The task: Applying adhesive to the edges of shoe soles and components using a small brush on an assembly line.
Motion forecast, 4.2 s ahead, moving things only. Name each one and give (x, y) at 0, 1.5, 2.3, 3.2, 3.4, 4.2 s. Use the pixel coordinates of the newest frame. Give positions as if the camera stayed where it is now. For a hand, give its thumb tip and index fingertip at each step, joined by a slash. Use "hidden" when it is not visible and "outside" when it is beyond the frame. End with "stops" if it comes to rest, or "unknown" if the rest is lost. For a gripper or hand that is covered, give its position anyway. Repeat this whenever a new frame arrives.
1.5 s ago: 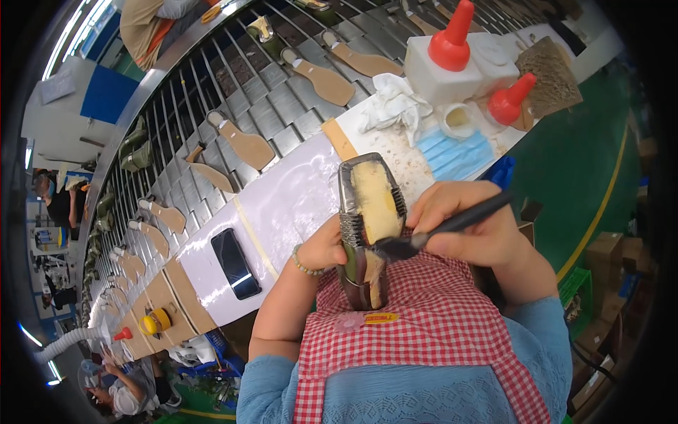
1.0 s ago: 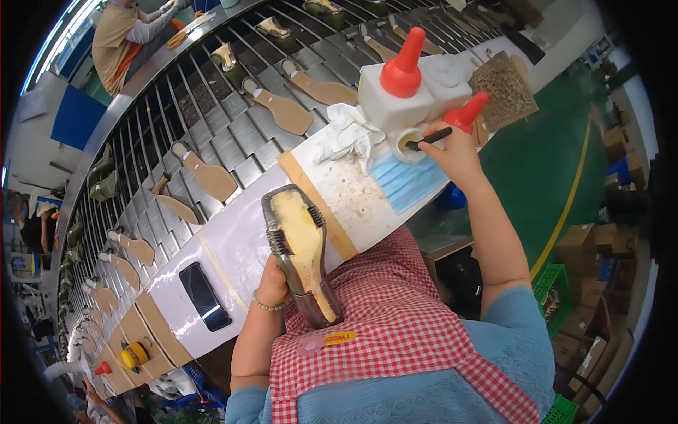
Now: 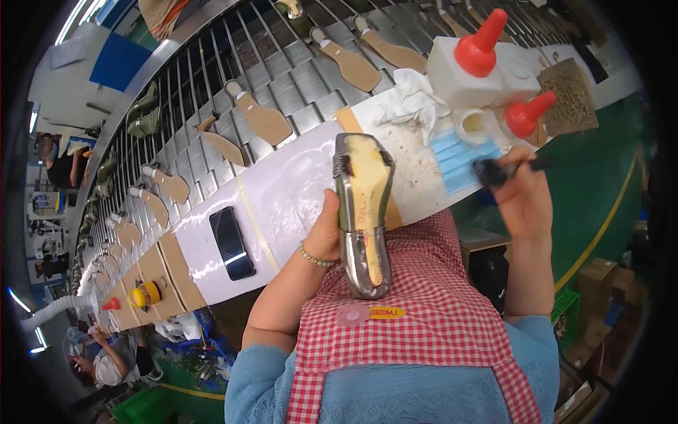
black glue brush: (509, 169) (417, 284) (398, 204) (382, 232) (387, 223) (423, 182)
green and silver shoe on a last: (363, 212) (364, 229) (325, 253) (322, 259) (322, 258) (229, 149)
left hand: (316, 189)/(378, 193) (322, 206)/(379, 209) (332, 245)/(312, 239) (329, 255)/(305, 247) (326, 254)/(305, 248) (184, 140)/(240, 111)
right hand: (524, 168)/(511, 159) (399, 296)/(400, 284) (387, 214)/(388, 200) (369, 243)/(371, 232) (370, 234)/(374, 224) (419, 187)/(421, 174)

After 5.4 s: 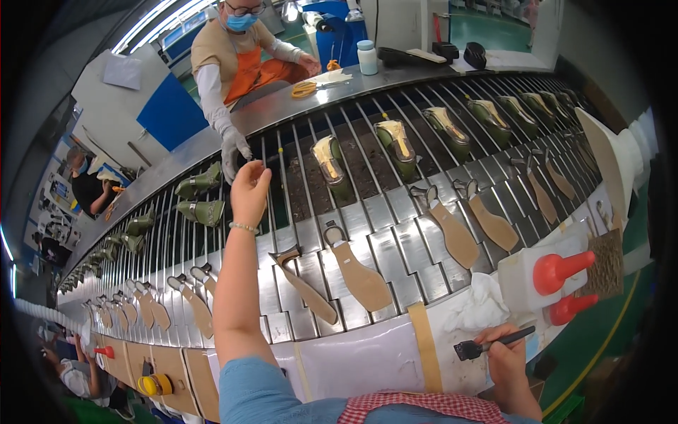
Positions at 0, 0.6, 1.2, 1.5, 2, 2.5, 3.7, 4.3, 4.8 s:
black glue brush: (494, 341) (490, 345) (546, 347) (545, 330) (529, 315) (562, 290) (506, 397) (505, 409) (529, 380)
green and silver shoe on a last: hidden (241, 214) (288, 350) (339, 385) (346, 380) (405, 359) (451, 395) (452, 399) (431, 390)
left hand: (267, 173)/(259, 164) (246, 225)/(232, 216) (235, 321)/(248, 316) (324, 347)/(325, 350) (359, 389)/(355, 361) (430, 379)/(413, 351) (461, 393)/(448, 377) (462, 396)/(449, 383) (430, 408)/(433, 365)
right hand: (494, 346)/(492, 337) (492, 348)/(494, 338) (537, 352)/(545, 343) (538, 335)/(546, 327) (524, 319)/(531, 311) (560, 288)/(560, 284) (496, 407)/(499, 397) (490, 417)/(498, 409) (542, 376)/(530, 373)

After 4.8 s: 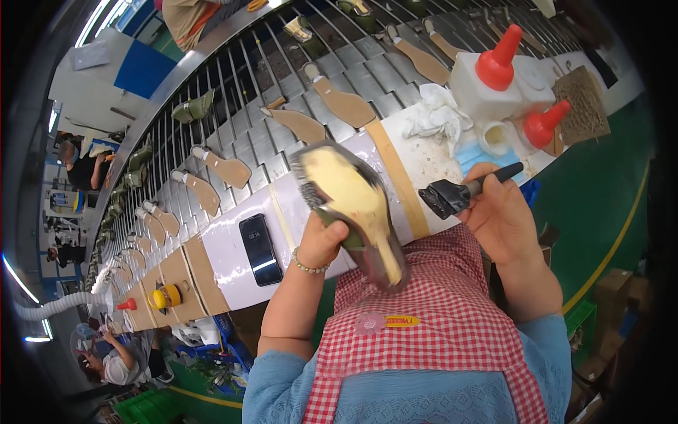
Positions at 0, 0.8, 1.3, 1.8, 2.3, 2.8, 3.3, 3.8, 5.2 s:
black glue brush: (474, 188) (455, 225) (507, 191) (507, 140) (514, 150) (492, 216) (441, 269) (436, 284) (395, 232)
green and silver shoe on a last: (352, 212) (390, 238) (388, 242) (364, 239) (353, 229) (372, 231) (373, 242) (373, 247) (327, 271)
left hand: (345, 228)/(357, 187) (388, 274)/(404, 231) (381, 274)/(397, 234) (352, 256)/(362, 226) (334, 242)/(349, 210) (356, 216)/(375, 201) (364, 232)/(376, 211) (364, 238)/(377, 217) (360, 283)/(313, 247)
right hand: (491, 181)/(472, 178) (433, 245)/(434, 229) (497, 201)/(498, 180) (500, 146)/(507, 137) (521, 144)/(515, 151) (493, 223)/(487, 207) (422, 280)/(425, 266) (417, 300)/(420, 286) (381, 239)/(383, 228)

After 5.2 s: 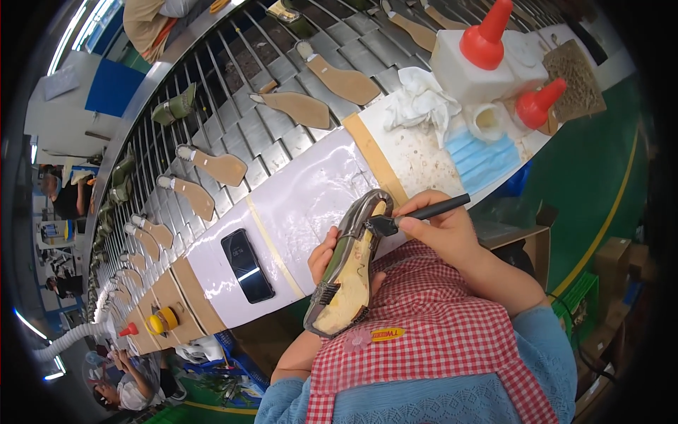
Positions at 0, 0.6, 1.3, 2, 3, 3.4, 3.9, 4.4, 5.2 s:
black glue brush: (418, 214) (410, 228) (433, 196) (417, 139) (514, 123) (495, 134) (513, 136) (518, 147) (425, 291)
green and silver shoe on a last: (349, 265) (345, 268) (265, 210) (211, 43) (239, 46) stops
green and silver shoe on a last: (174, 107) (174, 107) (174, 107) (174, 107) (150, 138) (210, 197) (290, 226) (361, 243) (364, 249)
left hand: (382, 274)/(330, 241) (381, 277)/(331, 246) (269, 220)/(270, 196) (221, 66)/(215, 55) (120, 164)/(130, 142) (196, 212)/(188, 184) (336, 230)/(287, 189) (356, 240)/(336, 217) (375, 252)/(338, 226)
right hand: (404, 223)/(405, 211) (394, 241)/(394, 230) (421, 206)/(422, 189) (408, 148)/(412, 137) (505, 128)/(513, 118) (492, 142)/(497, 131) (515, 132)/(513, 128) (539, 152)/(528, 148) (403, 303)/(405, 288)

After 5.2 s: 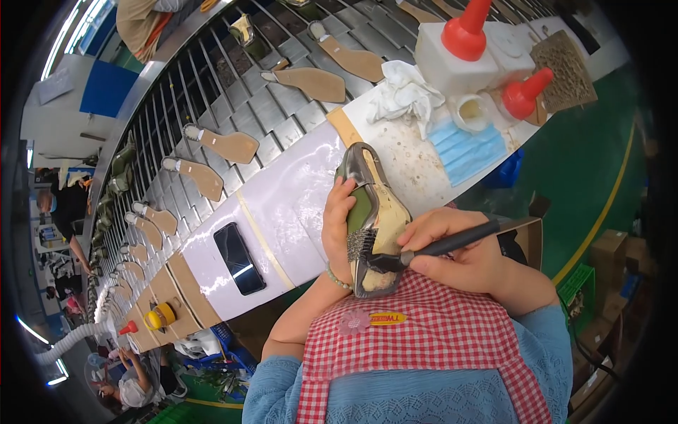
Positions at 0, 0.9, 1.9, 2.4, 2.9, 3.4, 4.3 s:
black glue brush: (436, 248) (459, 225) (426, 261) (479, 215) (491, 117) (499, 127) (405, 293)
green and silver shoe on a last: (372, 220) (339, 226) (354, 242) (358, 244) (328, 240) (325, 236) (346, 253)
left hand: (383, 223)/(349, 196) (356, 224)/(330, 186) (327, 287)/(375, 227) (329, 284)/(368, 224) (291, 262)/(334, 214) (282, 252)/(331, 209) (299, 239)/(366, 226)
right hand: (416, 260)/(418, 245) (439, 247)/(439, 224) (401, 281)/(403, 262) (462, 230)/(465, 208) (485, 126)/(492, 116) (507, 120)/(500, 128) (389, 309)/(387, 291)

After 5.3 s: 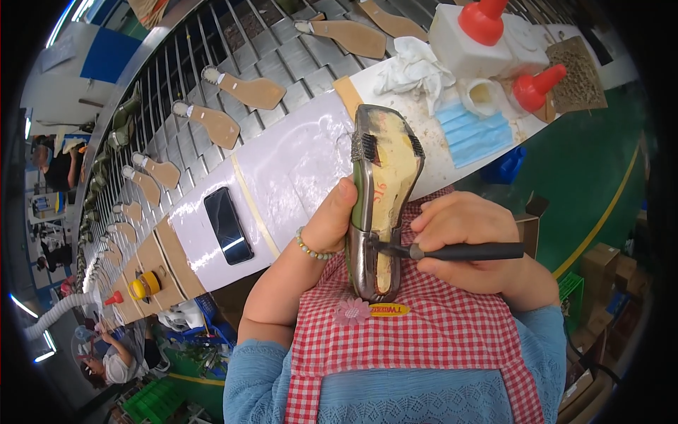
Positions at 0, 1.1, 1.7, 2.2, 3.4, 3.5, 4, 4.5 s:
black glue brush: (450, 251) (411, 169) (399, 192) (403, 189) (408, 98) (407, 97) (388, 99) (422, 146)
green and silver shoe on a last: (381, 201) (333, 224) (332, 229) (332, 228) (199, 21) (204, 22) hidden hidden
left hand: (339, 175)/(395, 176) (348, 218)/(313, 209) (344, 226)/(312, 215) (345, 224)/(311, 215) (193, 25)/(197, 16) (203, 26)/(205, 16) (172, 29)/(178, 34) (243, 123)/(244, 127)
right hand: (423, 261)/(431, 246) (398, 179)/(398, 167) (387, 203)/(387, 191) (386, 194)/(389, 182) (404, 102)/(407, 95) (401, 100)/(405, 94) (383, 106)/(386, 97) (413, 150)/(416, 139)

